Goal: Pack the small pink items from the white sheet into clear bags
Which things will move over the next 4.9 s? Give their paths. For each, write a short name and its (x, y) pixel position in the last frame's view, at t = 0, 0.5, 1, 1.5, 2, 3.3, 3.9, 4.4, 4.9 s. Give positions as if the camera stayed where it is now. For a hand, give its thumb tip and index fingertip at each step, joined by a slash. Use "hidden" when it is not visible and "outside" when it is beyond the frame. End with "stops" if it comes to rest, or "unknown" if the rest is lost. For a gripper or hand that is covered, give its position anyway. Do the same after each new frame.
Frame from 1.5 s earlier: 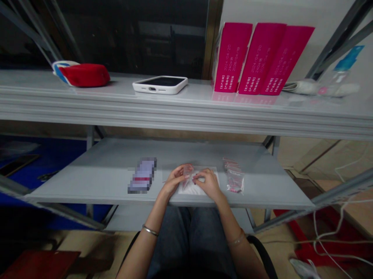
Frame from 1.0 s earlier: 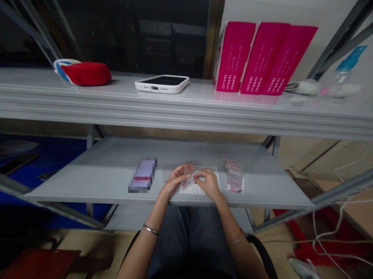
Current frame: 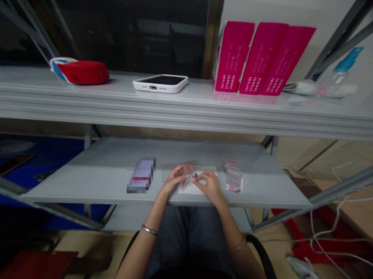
clear zip bag: (186, 177) (188, 177) (187, 176) (199, 187) (201, 191) (219, 191) (234, 184) (232, 182) (238, 184)
left hand: (189, 177)/(190, 165) (189, 177)/(190, 166) (187, 175)/(186, 164) (199, 184)/(191, 176) (196, 183)/(195, 184) (213, 183)/(214, 185) (227, 174)/(229, 177) (222, 173)/(224, 172) (174, 181)/(176, 175)
right hand: (196, 181)/(197, 179) (198, 168)/(199, 168) (193, 163)/(190, 164) (201, 186)/(197, 181) (209, 182)/(207, 184) (222, 183)/(219, 182) (241, 176)/(239, 172) (241, 172)/(244, 167) (213, 178)/(210, 173)

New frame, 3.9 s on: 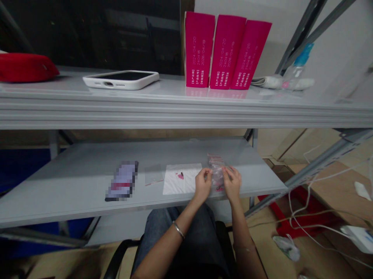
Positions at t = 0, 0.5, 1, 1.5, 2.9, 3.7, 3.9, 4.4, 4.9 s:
clear zip bag: (154, 174) (154, 174) (153, 176) (161, 190) (174, 196) (174, 194) (174, 194) (168, 191) (162, 169)
left hand: (211, 171)/(213, 174) (207, 171)/(209, 169) (158, 185)/(160, 179) (158, 186)/(154, 174) (175, 191)/(176, 202) (176, 194)/(174, 201) (177, 199)/(176, 199) (176, 199)/(171, 180) (168, 171)/(161, 163)
right hand: (225, 171)/(223, 168) (225, 168)/(228, 163) (197, 177)/(194, 173) (170, 188)/(166, 185) (176, 188)/(174, 197) (177, 194)/(171, 189) (175, 200)/(171, 185) (181, 181)/(177, 180) (177, 176)/(175, 175)

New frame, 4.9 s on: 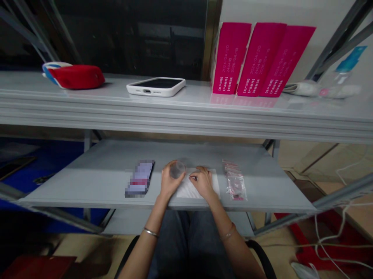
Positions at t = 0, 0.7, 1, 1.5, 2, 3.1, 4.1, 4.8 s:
clear zip bag: (178, 170) (182, 174) (181, 174) (184, 175) stops
left hand: (183, 172)/(177, 163) (187, 176)/(184, 166) (186, 175)/(182, 165) (189, 179)/(185, 168) (186, 177)/(181, 164) (186, 177)/(184, 167) stops
right hand: (191, 177)/(189, 177) (195, 168)/(193, 165) (192, 180)/(190, 179) (194, 167)/(194, 166) (193, 181)/(192, 178) (195, 176)/(194, 174) (190, 169)/(188, 168) (195, 179)/(194, 178)

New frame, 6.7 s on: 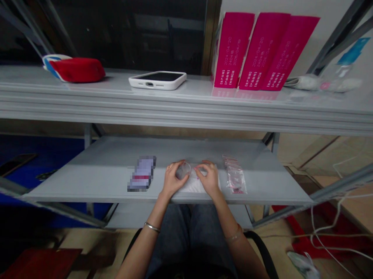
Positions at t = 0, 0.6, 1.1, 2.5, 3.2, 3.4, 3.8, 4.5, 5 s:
clear zip bag: (184, 171) (184, 171) (184, 171) (184, 172) (184, 172) (184, 172) (184, 172) (186, 172) (197, 180)
small pink items: hidden (198, 172) hidden hidden hidden (198, 173) (197, 161) hidden hidden
left hand: (187, 174)/(186, 164) (188, 173)/(186, 163) (187, 174)/(185, 164) (187, 174)/(186, 164) (188, 174)/(186, 164) (188, 174)/(186, 164) (188, 174)/(186, 164) (190, 175)/(183, 162) (194, 183)/(193, 183)
right hand: (196, 169)/(197, 168) (200, 172)/(200, 173) (194, 165)/(193, 163) (196, 176)/(195, 175) (198, 168)/(197, 165) (199, 174)/(198, 172) (197, 165)/(198, 163) (193, 170)/(193, 168) (203, 168)/(202, 166)

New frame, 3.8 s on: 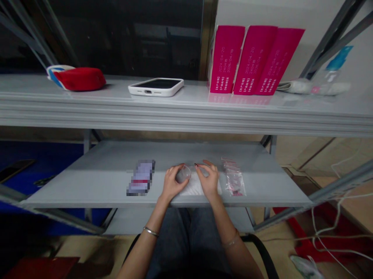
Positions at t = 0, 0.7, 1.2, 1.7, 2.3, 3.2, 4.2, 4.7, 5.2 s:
clear zip bag: (184, 175) (185, 175) (197, 184) (199, 183) (199, 189) (198, 186) (201, 185) stops
left hand: (187, 177)/(185, 167) (190, 178)/(183, 165) (194, 186)/(193, 186) (190, 177)/(190, 177) (194, 180)/(196, 181) (193, 178)/(193, 179) (199, 178)/(200, 180) (197, 178)/(198, 176) (193, 179)/(192, 178)
right hand: (197, 168)/(197, 166) (192, 173)/(192, 171) (202, 171)/(201, 169) (206, 173)/(206, 172) (199, 181)/(199, 180) (201, 178)/(201, 176) (207, 176)/(205, 177) (210, 176)/(204, 175) (211, 176)/(211, 176)

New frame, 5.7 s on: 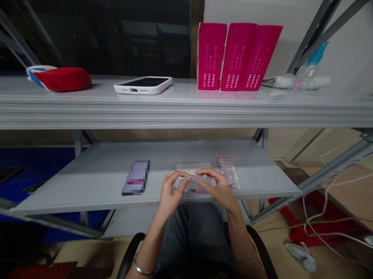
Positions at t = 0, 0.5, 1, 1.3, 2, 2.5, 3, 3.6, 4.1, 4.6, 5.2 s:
clear zip bag: (196, 184) (197, 185) (202, 187) (204, 187) (231, 184) (229, 180) (228, 171) (225, 177) stops
left hand: (190, 177)/(190, 179) (193, 180)/(193, 180) (197, 177)/(197, 181) (198, 177)/(198, 181) (223, 171)/(223, 173) (223, 172)/(223, 168) (196, 175)/(198, 171) (183, 172)/(185, 168) (182, 171)/(185, 170) stops
right hand: (199, 181)/(197, 175) (198, 179)/(197, 181) (201, 179)/(207, 184) (209, 182)/(209, 184) (244, 175)/(244, 176) (227, 181)/(229, 171) (227, 176)/(232, 166) (222, 148)/(223, 145) (217, 148)/(217, 145) (218, 149)/(217, 151) (219, 149)/(217, 150)

